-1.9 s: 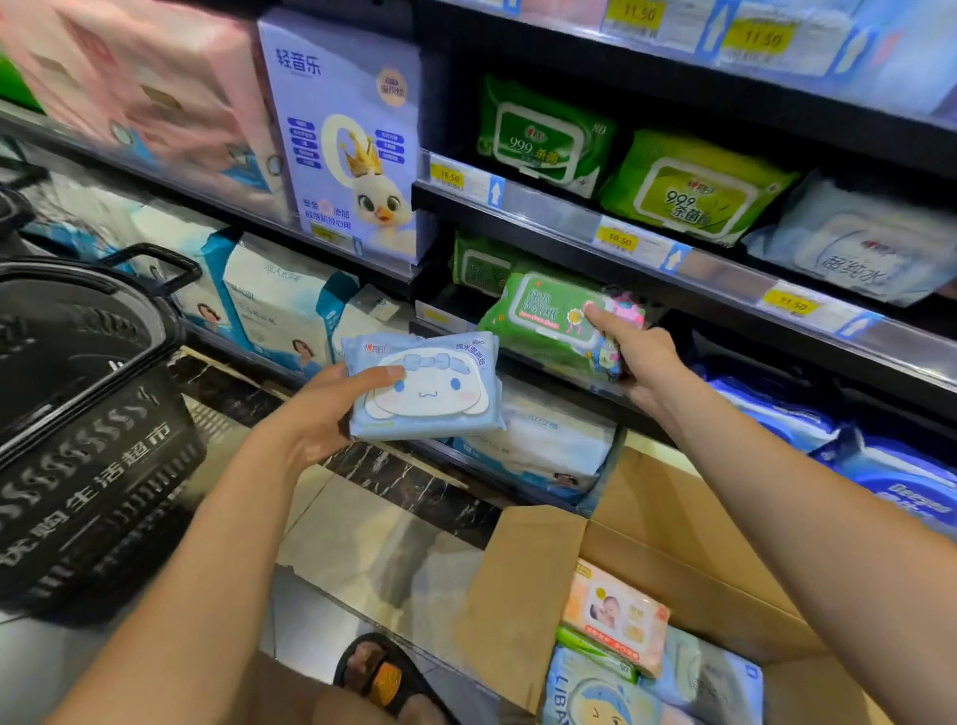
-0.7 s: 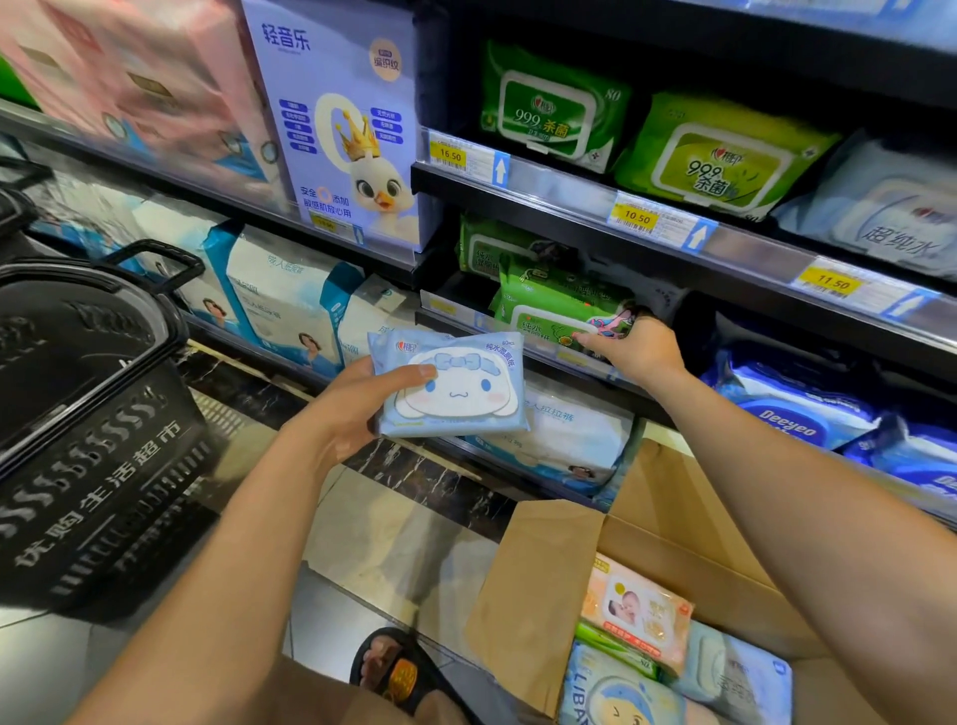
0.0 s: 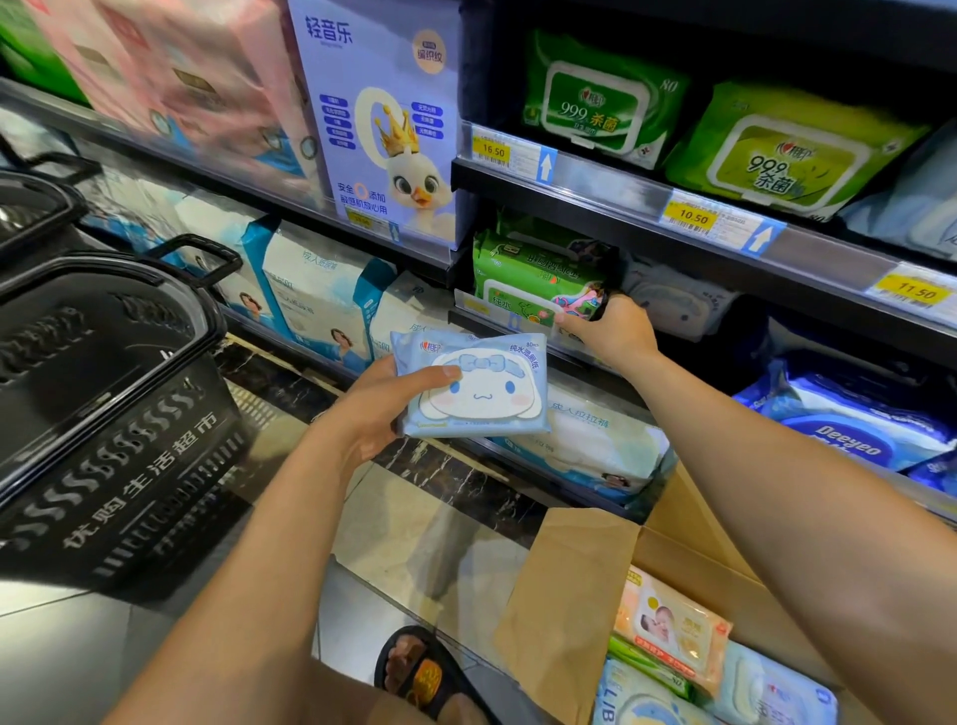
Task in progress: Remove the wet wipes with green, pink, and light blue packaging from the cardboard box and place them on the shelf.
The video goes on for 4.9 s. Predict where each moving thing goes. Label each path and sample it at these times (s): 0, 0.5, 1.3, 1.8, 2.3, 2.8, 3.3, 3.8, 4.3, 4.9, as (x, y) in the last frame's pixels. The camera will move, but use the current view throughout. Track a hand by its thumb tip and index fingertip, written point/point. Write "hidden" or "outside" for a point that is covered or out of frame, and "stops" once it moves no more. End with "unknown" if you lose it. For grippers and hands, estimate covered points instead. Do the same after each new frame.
light blue wipes pack with white puppy: (474, 384) (502, 381) (673, 376) (695, 341) (689, 322) (672, 337) (669, 344) stops
blue wipes pack with winking face: (646, 706) (646, 706) (646, 706) (646, 706) (646, 706) (646, 706) (646, 706) (646, 706) (646, 706) outside
left hand: (457, 370)/(451, 359) (487, 370)/(485, 356) (653, 340)/(616, 350) (628, 364)/(662, 318) (610, 370)/(648, 305) (621, 356)/(646, 328) (627, 372)/(612, 321) (679, 548)/(694, 475) (682, 709)/(699, 635) outside/(639, 662)
right hand: (556, 315)/(589, 324) (601, 338)/(627, 313) (734, 386)/(726, 392) (736, 371)/(750, 349) (719, 384)/(728, 361) (704, 378)/(711, 364) (726, 414)/(748, 377) (818, 592)/(830, 541) outside/(804, 696) outside/(784, 716)

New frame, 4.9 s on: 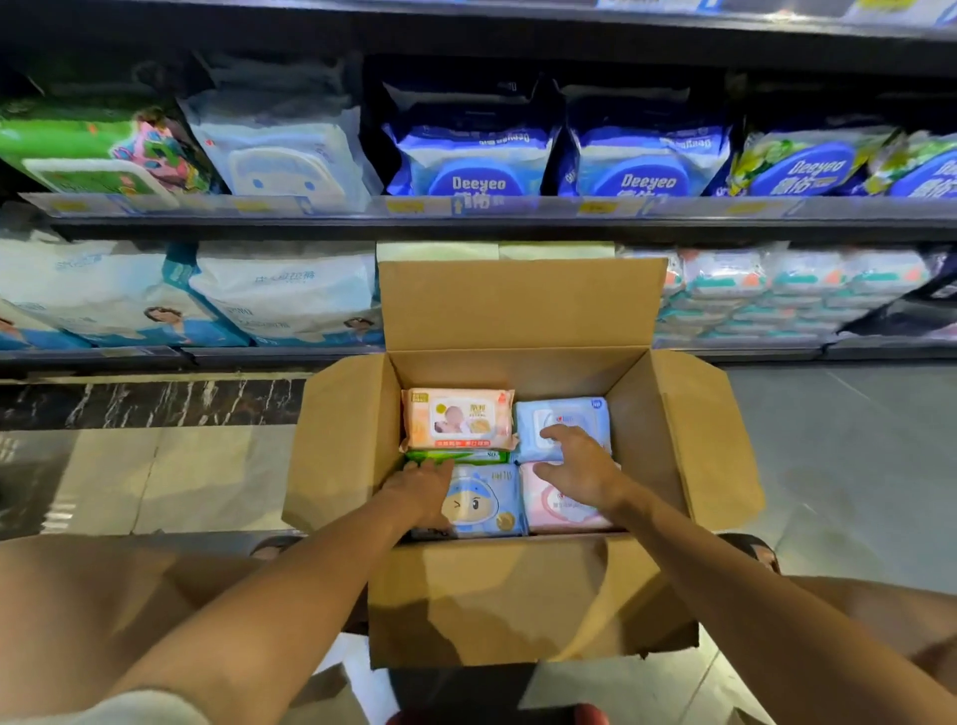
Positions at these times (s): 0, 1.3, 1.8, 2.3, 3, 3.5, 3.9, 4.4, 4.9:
blue wipes pack with winking face: (471, 501) (487, 472) (362, 430) (335, 435) (333, 434) (358, 403) (422, 372) (636, 253) (881, 61)
peach wipes pack with baby picture: (459, 419) (459, 419) (459, 419) (466, 418) (464, 420) (518, 427) (628, 398) outside outside
left hand: (453, 532)/(446, 459) (479, 468)/(456, 440) (336, 421)/(330, 406) (300, 414)/(312, 418) (303, 431)/(315, 414) (335, 414)/(341, 376) (416, 377)/(399, 336) (692, 244)/(604, 199) outside
right hand: (536, 469)/(546, 435) (568, 475)/(578, 443) (533, 447)/(547, 424) (478, 423)/(514, 414) (462, 420)/(484, 422) (527, 430)/(542, 427) (649, 401)/(661, 387) outside outside

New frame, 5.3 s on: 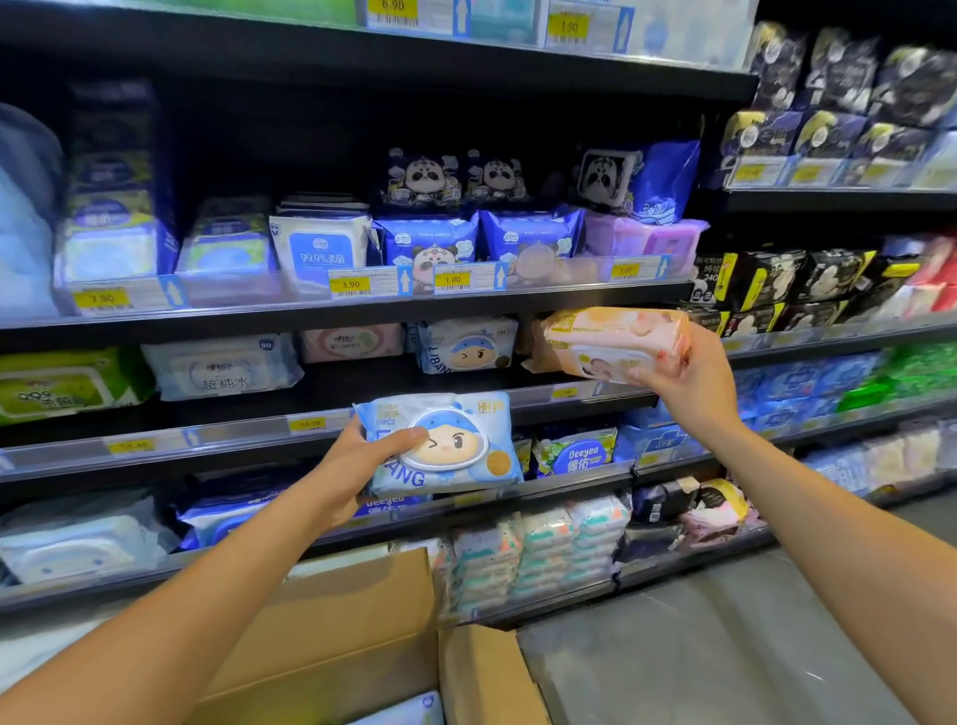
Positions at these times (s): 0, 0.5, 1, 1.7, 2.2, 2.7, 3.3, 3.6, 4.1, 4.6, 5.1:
blue wipes pack with winking face: (440, 442) (436, 441) (438, 445) (439, 446) (441, 448) (447, 452) (460, 431) (465, 421) (465, 378) (471, 355) (481, 360)
peach wipes pack with baby picture: (613, 345) (592, 344) (590, 344) (584, 352) (587, 354) (593, 354) (604, 355) stops
left hand: (424, 432)/(408, 417) (423, 432)/(409, 416) (425, 437)/(413, 421) (437, 439)/(414, 421) (437, 441)/(414, 421) (434, 443)/(419, 425) (450, 433)/(420, 411) (457, 419)/(416, 404) (456, 363)/(437, 372) (448, 377)/(426, 339) (459, 384)/(429, 363)
right hand: (629, 372)/(656, 335) (616, 364)/(627, 339) (617, 361)/(635, 321) (608, 360)/(634, 346) (577, 380)/(586, 343) (569, 391)/(569, 368) (523, 405)/(515, 412) (518, 416)/(521, 417) (514, 389)/(516, 369) (506, 367)/(514, 345) (509, 380)/(521, 365)

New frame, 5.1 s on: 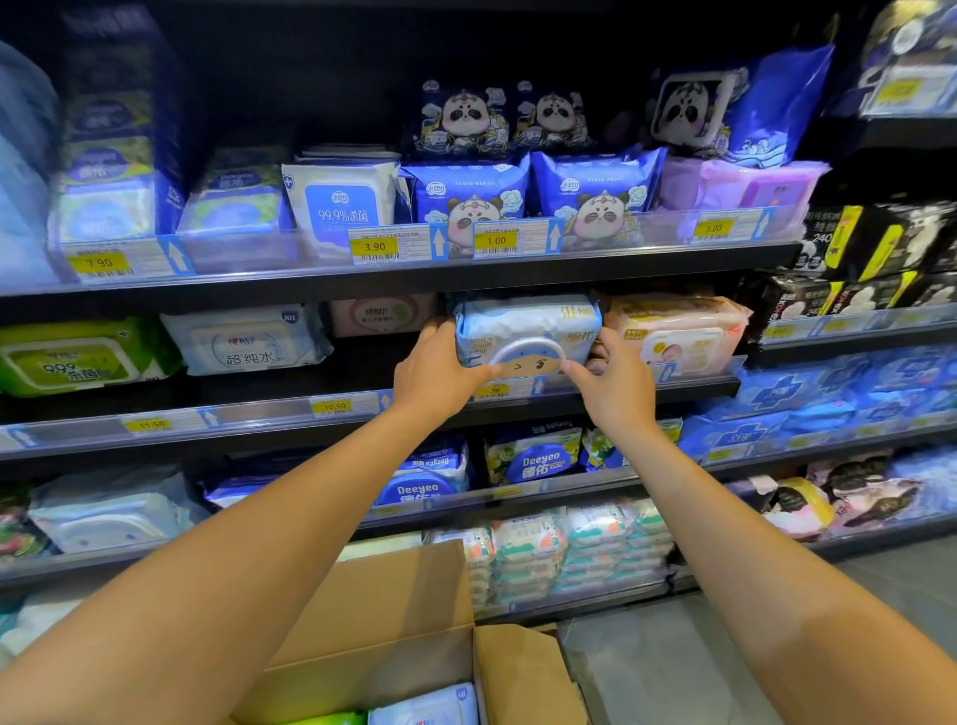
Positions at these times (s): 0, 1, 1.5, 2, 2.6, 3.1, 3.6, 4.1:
left hand: (500, 366)/(467, 341) (506, 378)/(460, 349) (430, 462)/(408, 377) (304, 638)/(291, 545) outside outside outside outside
right hand: (559, 362)/(575, 344) (566, 382)/(592, 347) (498, 452)/(527, 388) (380, 624)/(404, 542) outside/(392, 717) outside outside outside

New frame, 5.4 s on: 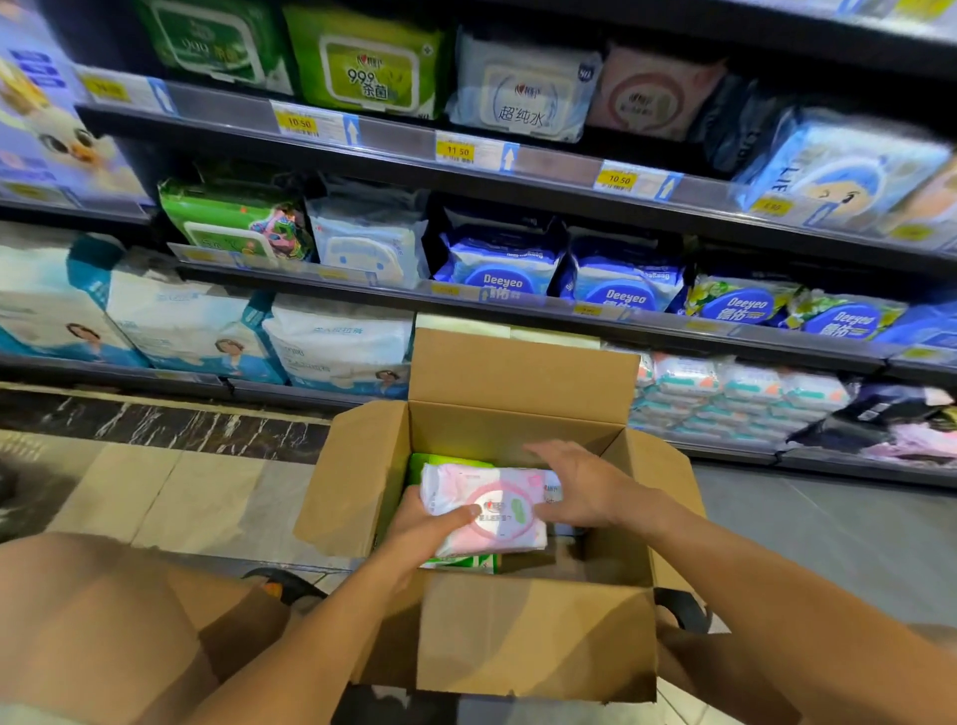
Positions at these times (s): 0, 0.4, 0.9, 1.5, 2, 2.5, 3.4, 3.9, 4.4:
pink wipes pack: (486, 508) (456, 505) (451, 500) (451, 503) (450, 501) (451, 500) (451, 497) (461, 463) (447, 378)
pale blue pure water wipes pack: (553, 490) (544, 498) (536, 504) (535, 525) (535, 529) (532, 506) (541, 500) (563, 463) (598, 377)
left hand: (479, 518)/(458, 503) (466, 509)/(418, 500) (457, 514)/(409, 493) (457, 513)/(410, 493) (456, 511)/(410, 497) (459, 511)/(412, 497) (460, 501)/(420, 493) (466, 466)/(426, 448) (435, 379)/(398, 360)
right hand: (535, 512)/(526, 445) (565, 512)/(572, 470) (563, 523)/(561, 470) (547, 549)/(564, 494) (532, 524)/(559, 490) (549, 491)/(574, 477) (535, 488)/(574, 495) (567, 457)/(590, 452) (619, 380)/(639, 367)

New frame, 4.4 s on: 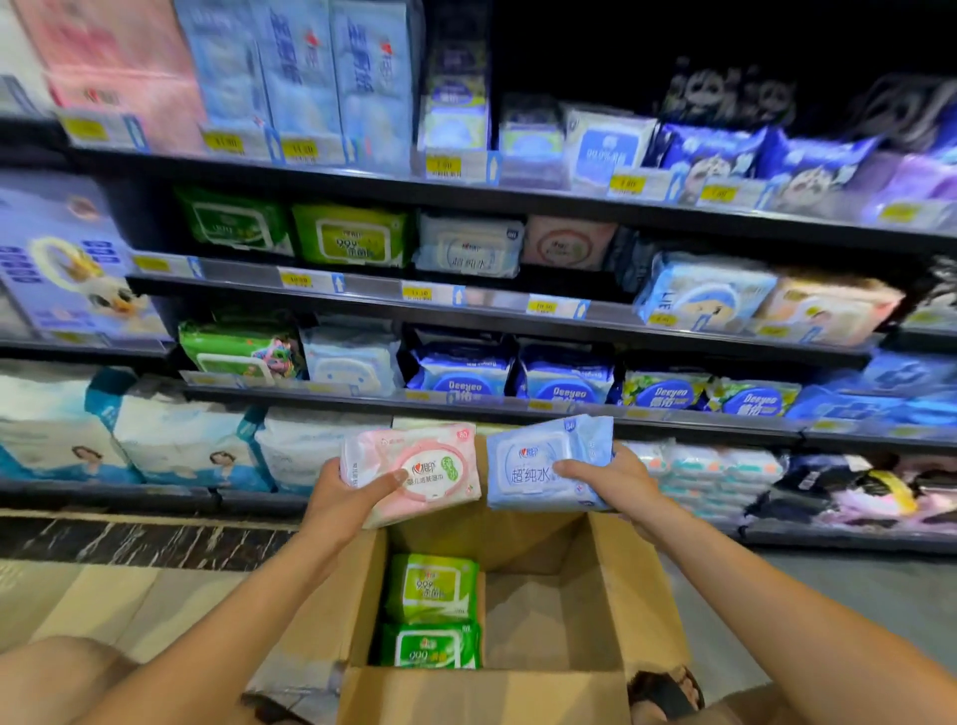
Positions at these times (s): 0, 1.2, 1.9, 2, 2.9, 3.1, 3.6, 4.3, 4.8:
pink wipes pack: (414, 471) (389, 364) (387, 370) (388, 371) (391, 372) (392, 370) (394, 363) (445, 351) (550, 304)
pale blue pure water wipes pack: (549, 463) (513, 278) (457, 238) (455, 240) (479, 254) (479, 257) (466, 264) (468, 256) (468, 256)
left hand: (403, 472)/(373, 459) (370, 357)/(353, 354) (370, 364)/(348, 363) (372, 364)/(348, 364) (374, 365)/(353, 363) (373, 365)/(352, 362) (375, 360)/(358, 355) (427, 358)/(413, 337) (550, 312)/(496, 280)
right hand: (556, 464)/(574, 451) (545, 286)/(550, 281) (488, 278)/(507, 222) (490, 276)/(506, 227) (508, 275)/(531, 249) (510, 274)/(533, 261) (500, 285)/(522, 260) (526, 336)/(534, 321) (601, 312)/(592, 324)

